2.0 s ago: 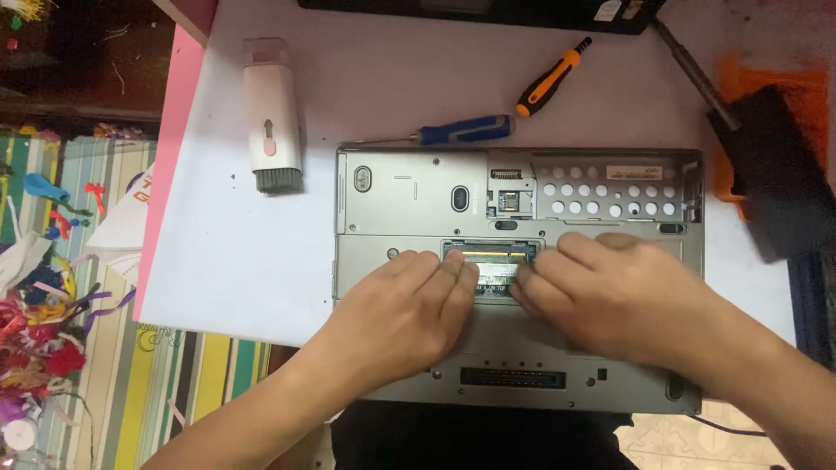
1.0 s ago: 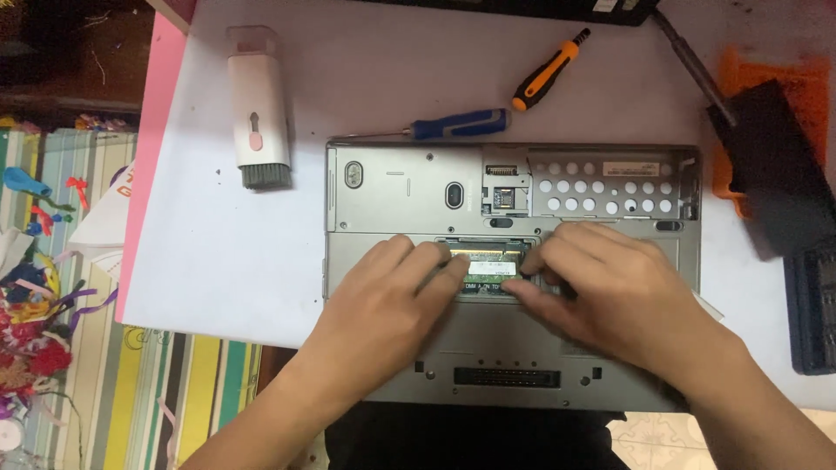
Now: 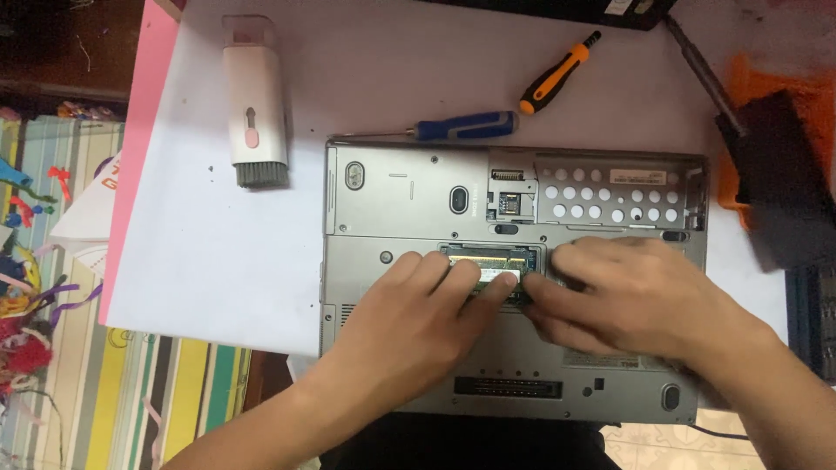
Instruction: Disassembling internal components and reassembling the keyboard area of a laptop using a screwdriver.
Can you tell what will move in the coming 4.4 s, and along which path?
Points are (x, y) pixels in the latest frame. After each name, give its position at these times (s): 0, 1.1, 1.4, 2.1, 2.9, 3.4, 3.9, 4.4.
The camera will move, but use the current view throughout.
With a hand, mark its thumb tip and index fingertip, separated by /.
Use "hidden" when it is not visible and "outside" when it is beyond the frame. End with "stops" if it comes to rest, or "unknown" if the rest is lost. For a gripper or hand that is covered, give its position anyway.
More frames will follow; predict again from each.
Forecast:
blue and grey screwdriver: (451, 128) (451, 128) (451, 128) (451, 128) (451, 128) (467, 117) (775, 259) (739, 245)
left hand: (474, 302)/(506, 275) (466, 295)/(501, 277) (458, 288)/(506, 276) (452, 290)/(488, 271) (465, 292)/(472, 304) (460, 294)/(481, 283) (464, 301)/(489, 274) (470, 298)/(493, 270)
right hand: (535, 302)/(537, 280) (535, 285)/(559, 288) (550, 280)/(568, 289) (549, 293)/(542, 291) (573, 224)/(547, 228) (477, 139)/(492, 104) (833, 196)/(788, 231) (821, 216)/(729, 237)

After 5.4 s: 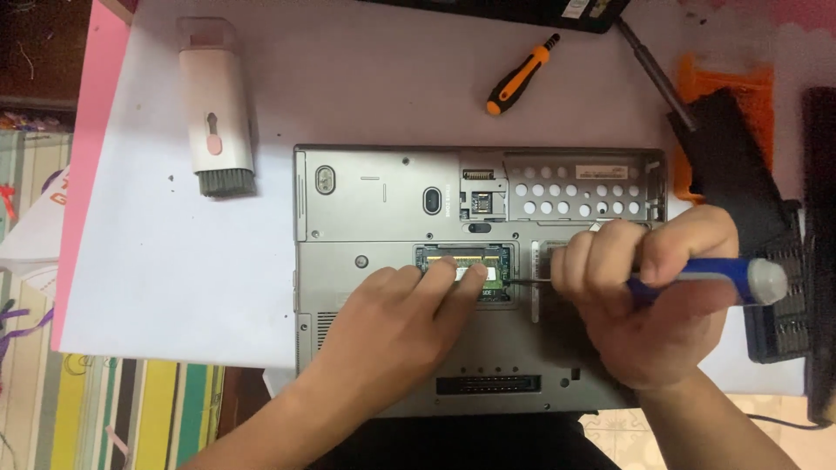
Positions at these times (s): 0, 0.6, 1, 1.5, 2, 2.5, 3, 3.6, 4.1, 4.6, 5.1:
blue and grey screwdriver: (666, 278) (647, 288) (649, 288) (640, 299) (669, 290) (640, 301) (553, 311) (357, 315) (308, 261) (316, 283) (596, 236)
green RAM module: (464, 270) (463, 271) (463, 270) (465, 270) (463, 269) (463, 268) (470, 267) (450, 259) (455, 262) (461, 266) (468, 269)
left hand: (444, 303)/(472, 269) (436, 301)/(470, 267) (441, 302)/(471, 267) (449, 302)/(474, 268) (443, 294)/(470, 267) (446, 296)/(465, 274) (528, 366)/(451, 282) (527, 368)/(448, 312) (526, 362)/(445, 312) (525, 365)/(457, 319) (519, 373)/(454, 297)
right hand: (726, 299)/(652, 273) (679, 317)/(637, 300) (686, 314)/(636, 297) (668, 331)/(629, 296) (728, 323)/(665, 287) (701, 334)/(639, 292) (629, 342)/(586, 292) (380, 326)/(407, 281) (282, 275)/(335, 257) (291, 317)/(337, 278) (665, 205)/(639, 216)

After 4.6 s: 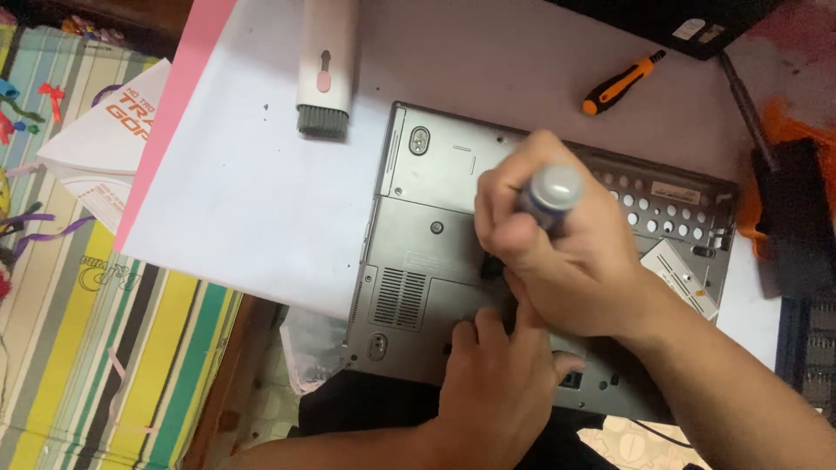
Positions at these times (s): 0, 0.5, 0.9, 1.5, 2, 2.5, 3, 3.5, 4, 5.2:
blue and grey screwdriver: (543, 205) (819, 215) (765, 234) (617, 257) (618, 254) (621, 256) (620, 258) (806, 268) (800, 317) (808, 302)
grey memory cover with labels: (679, 279) (679, 279) (679, 279) (679, 279) (679, 279) (679, 279) (679, 279) (679, 279) (679, 279) (767, 281)
green RAM module: (523, 255) (531, 259) (550, 258) (563, 257) (565, 251) (564, 247) (575, 251) stops
left hand: (581, 359)/(529, 301) (576, 365)/(541, 276) (498, 279)/(534, 248) (525, 237)/(537, 250) (511, 241)/(559, 219) (493, 258)/(553, 220) (527, 257)/(537, 217) (534, 278)/(541, 230) (541, 304)/(546, 258) (597, 254)/(588, 214)
right hand: (507, 233)/(503, 219) outside (771, 214)/(716, 195) (587, 294)/(589, 226) (586, 286)/(598, 219) (586, 282)/(602, 193) (585, 281)/(605, 202) (776, 284)/(760, 262) (783, 314)/(801, 296) (775, 286)/(767, 304)

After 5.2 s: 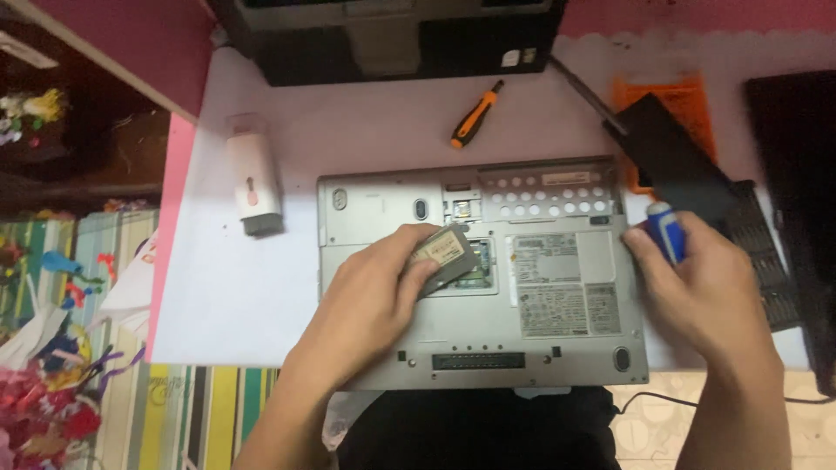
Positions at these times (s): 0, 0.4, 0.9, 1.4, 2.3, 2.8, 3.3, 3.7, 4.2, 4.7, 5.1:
blue and grey screwdriver: (670, 240) (660, 258) (655, 253) (657, 253) (660, 252) (658, 251) (655, 250) (654, 250) (653, 251) (626, 287) (497, 344)
grey memory cover with labels: (441, 258) (444, 262) (454, 266) (458, 268) (461, 263) (466, 266) (458, 266) (457, 265) (448, 264) stops
left hand: (432, 263)/(433, 234) (434, 275)/(439, 231) (445, 289)/(449, 249) (451, 301)/(466, 266) (472, 271)/(475, 251) (438, 290)/(476, 260) (446, 289)/(471, 259) (476, 296)/(456, 241) (433, 279)/(410, 231) (428, 284)/(412, 250) (462, 369)/(461, 352)
right hand: (634, 236)/(649, 251) (623, 251)/(637, 262) (620, 250)/(635, 265) (620, 249)/(636, 268) (623, 248)/(631, 259) (620, 248)/(629, 259) (620, 245)/(628, 261) (619, 247)/(635, 266) (618, 245)/(633, 267) (570, 294)/(583, 295) (478, 360)/(482, 367)

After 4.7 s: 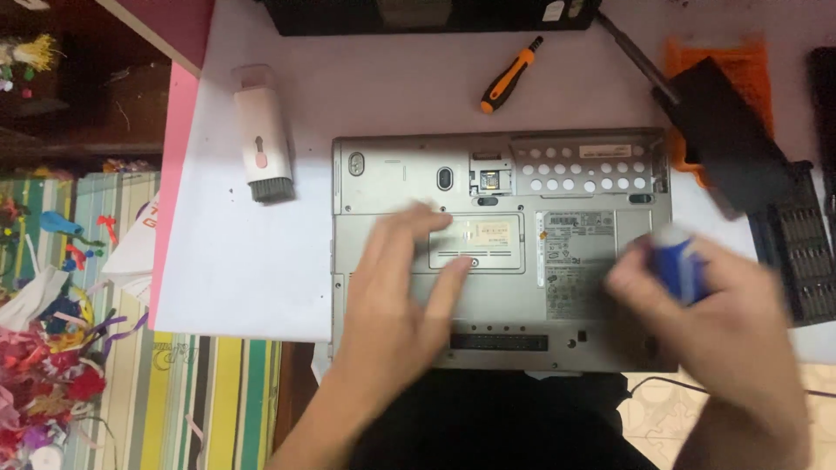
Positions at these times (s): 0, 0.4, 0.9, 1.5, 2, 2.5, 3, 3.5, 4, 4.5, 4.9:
blue and grey screwdriver: (677, 272) (531, 328) (609, 325) (657, 282) (615, 217) (602, 219) (591, 222) (594, 223) (582, 221) stops
left hand: (463, 260)/(446, 221) (501, 356)/(501, 337) (445, 273)/(449, 274) (472, 262)/(471, 249) (467, 262)/(469, 251) (463, 265)/(464, 256) stops
right hand: (610, 276)/(624, 278) (511, 344)/(512, 351) (630, 259)/(581, 308) (712, 224)/(642, 265) (653, 196)/(615, 202) (621, 208)/(604, 202) (605, 214)/(595, 205) (612, 215)/(601, 205) (594, 218)/(586, 205) (606, 216)/(595, 206) (598, 223)/(590, 203)

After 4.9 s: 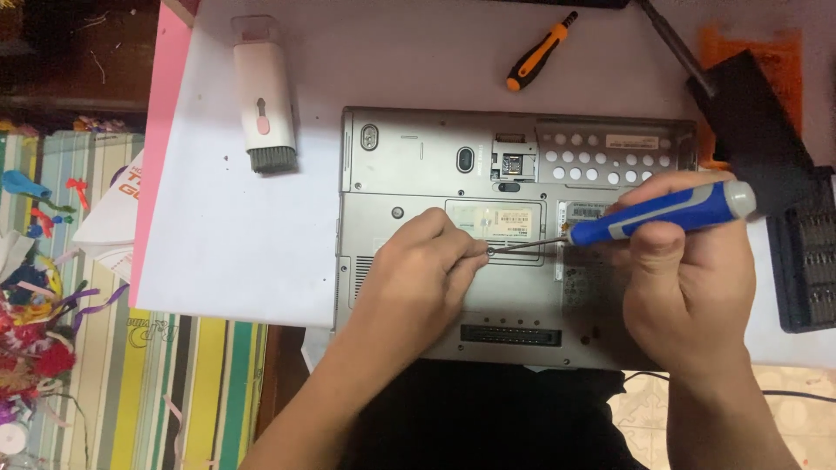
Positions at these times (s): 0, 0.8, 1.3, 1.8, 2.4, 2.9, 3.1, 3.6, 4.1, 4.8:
blue and grey screwdriver: (634, 222) (629, 222) (628, 223) (620, 226) (562, 259) (571, 269) (574, 274) (583, 284) (594, 288) (502, 273)
left hand: (480, 258)/(479, 252) (479, 258)/(478, 255) (479, 256)/(478, 251) (477, 256)/(479, 257) (737, 377)/(540, 251) (644, 239)/(560, 291) (505, 294)/(580, 278) (546, 307)/(614, 258) (557, 312)/(598, 245) (511, 291)/(496, 245)
right hand: (657, 225)/(634, 201) (646, 223)/(626, 202) (647, 226)/(627, 204) (624, 234)/(610, 211) (541, 226)/(562, 250) (560, 267)/(564, 266) (561, 254)/(554, 244) (534, 265)/(571, 251) (585, 273)/(616, 261) (585, 271)/(614, 261)

